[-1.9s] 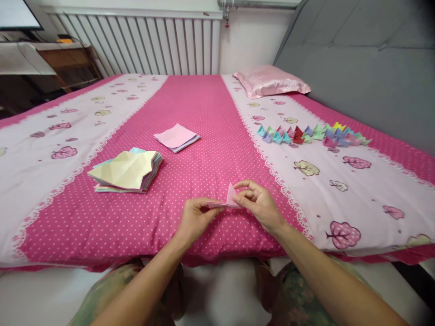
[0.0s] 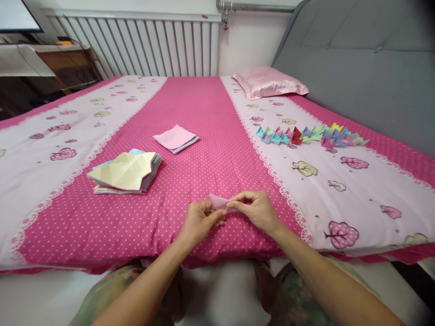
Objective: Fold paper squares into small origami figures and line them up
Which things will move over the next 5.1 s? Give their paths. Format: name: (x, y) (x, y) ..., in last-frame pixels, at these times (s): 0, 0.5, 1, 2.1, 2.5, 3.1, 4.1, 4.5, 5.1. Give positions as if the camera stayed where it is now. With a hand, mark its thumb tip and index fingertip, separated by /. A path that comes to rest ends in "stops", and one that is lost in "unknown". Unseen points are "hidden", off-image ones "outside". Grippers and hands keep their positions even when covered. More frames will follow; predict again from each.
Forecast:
pink origami paper: (221, 203) (220, 195) (225, 203) (226, 209) (227, 209) (226, 207) (230, 209) (220, 207) (224, 203)
left hand: (228, 210)/(226, 212) (219, 200)/(217, 205) (221, 202)/(222, 206) (222, 205)/(222, 212) (221, 205)/(222, 213) (221, 203)/(223, 209) (237, 218)/(235, 204) (232, 214)/(233, 208) (218, 211)/(216, 206)
right hand: (229, 203)/(228, 203) (233, 197)/(231, 197) (231, 201)/(225, 196) (230, 202)/(225, 202) (230, 200)/(225, 204) (229, 209)/(221, 197) (230, 208)/(219, 200) (228, 207)/(220, 192) (229, 203)/(233, 200)

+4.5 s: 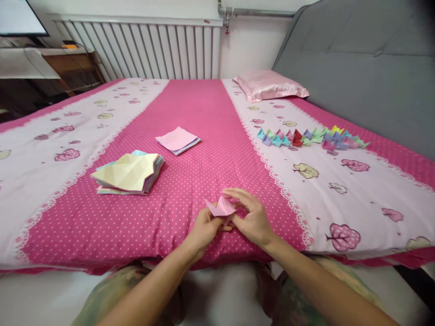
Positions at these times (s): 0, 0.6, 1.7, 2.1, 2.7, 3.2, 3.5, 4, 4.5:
left hand: (233, 215)/(235, 210) (219, 212)/(218, 207) (223, 206)/(225, 199) (228, 210)/(230, 202) (226, 207)/(224, 194) (223, 204)/(218, 188) (223, 204)/(218, 188) (231, 213)/(227, 193) (223, 215)/(224, 193)
right hand: (230, 208)/(222, 194) (230, 204)/(234, 202) (228, 205)/(227, 202) (228, 213)/(229, 212) (225, 212)/(228, 202) (225, 208)/(228, 198) (225, 208)/(232, 196) (230, 200)/(233, 205) (235, 208)/(225, 200)

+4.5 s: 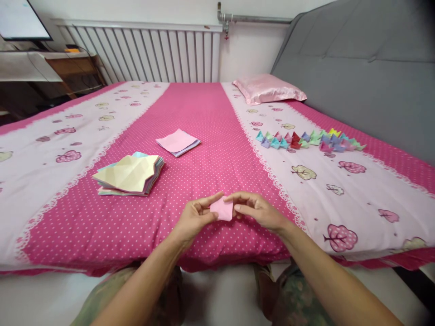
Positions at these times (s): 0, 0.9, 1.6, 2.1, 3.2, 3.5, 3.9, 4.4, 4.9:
left hand: (222, 215)/(223, 194) (219, 218)/(229, 202) (224, 215)/(228, 199) (226, 216)/(230, 198) (226, 212)/(219, 184) (224, 211)/(226, 195) (228, 213)/(225, 217) (229, 212)/(225, 214) (223, 207)/(222, 212)
right hand: (234, 208)/(224, 201) (229, 218)/(218, 216) (224, 219)/(220, 215) (224, 213)/(222, 214) (224, 209)/(230, 199) (225, 211)/(228, 206) (226, 208)/(228, 209) (229, 201)/(231, 211) (227, 205)/(225, 204)

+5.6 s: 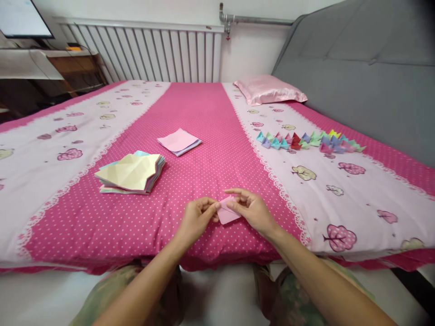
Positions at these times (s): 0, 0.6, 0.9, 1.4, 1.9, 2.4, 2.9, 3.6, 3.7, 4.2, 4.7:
pink origami paper: (228, 210) (226, 210) (226, 211) (224, 212) (225, 219) (221, 198) (221, 201) (220, 198) (220, 199) (222, 200) (222, 210)
left hand: (222, 203)/(222, 210) (224, 205)/(222, 204) (224, 205)/(224, 207) (219, 203)/(221, 207) (224, 210)/(222, 212) (221, 205)/(220, 205) (215, 207)/(219, 198) (217, 206)/(220, 202) (217, 206)/(220, 201) (215, 206)/(218, 196) (219, 208)/(223, 205)
right hand: (228, 204)/(225, 193) (227, 205)/(224, 199) (228, 204)/(224, 198) (226, 206)/(224, 202) (225, 213)/(225, 211) (225, 202)/(226, 201) (225, 205)/(222, 198) (225, 206)/(223, 208) (225, 205)/(223, 206) (225, 204)/(228, 194) (223, 206)/(224, 209)

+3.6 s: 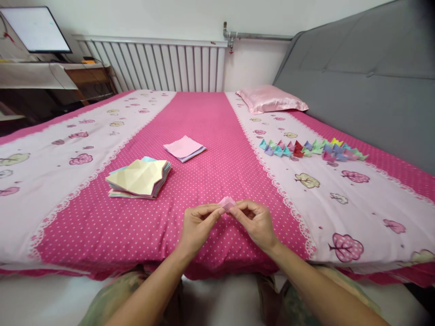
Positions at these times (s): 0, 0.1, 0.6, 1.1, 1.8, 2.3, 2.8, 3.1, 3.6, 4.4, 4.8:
pink origami paper: (226, 204) (226, 204) (227, 205) (228, 215) (226, 212) (223, 207) (221, 207) (222, 208) (225, 209) (226, 209) (228, 212)
left hand: (223, 211)/(225, 207) (223, 211)/(226, 207) (221, 211)/(223, 201) (225, 213)/(229, 210) (224, 208)/(223, 202) (227, 212)/(226, 200) (225, 209)/(228, 202) (224, 212)/(227, 198) (224, 212)/(222, 196) (233, 217)/(229, 220) (235, 219)/(230, 224)
right hand: (231, 211)/(229, 213) (231, 210)/(229, 211) (231, 209)/(234, 200) (229, 211)/(230, 215) (226, 212)/(226, 209) (229, 207)/(230, 201) (223, 216)/(222, 206) (225, 214)/(222, 207) (232, 211)/(222, 204) (228, 212)/(226, 202) (231, 208)/(231, 211)

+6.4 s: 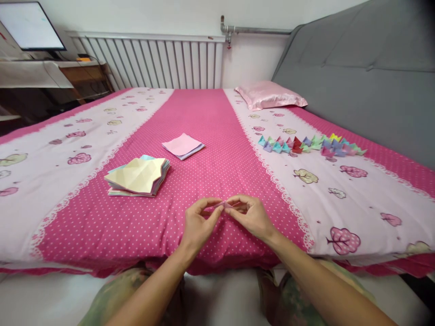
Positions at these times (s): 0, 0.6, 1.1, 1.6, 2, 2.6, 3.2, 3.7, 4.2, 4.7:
pink origami paper: (224, 206) (223, 209) (224, 213) (224, 213) (225, 213) (226, 214) (227, 215) stops
left hand: (223, 208)/(222, 203) (224, 212)/(227, 210) (225, 217)/(228, 215) (226, 216)/(228, 214) (224, 216)/(228, 214) (217, 212)/(219, 211) (214, 212)/(221, 215) (220, 217)/(224, 218) (225, 219)/(226, 219) (225, 217)/(227, 219)
right hand: (224, 210)/(224, 206) (226, 212)/(222, 209) (229, 215)/(224, 213) (231, 214)/(226, 212) (230, 214)/(226, 212) (234, 208)/(230, 209) (239, 208)/(230, 214) (233, 220)/(227, 219) (241, 221)/(228, 220) (235, 213)/(234, 216)

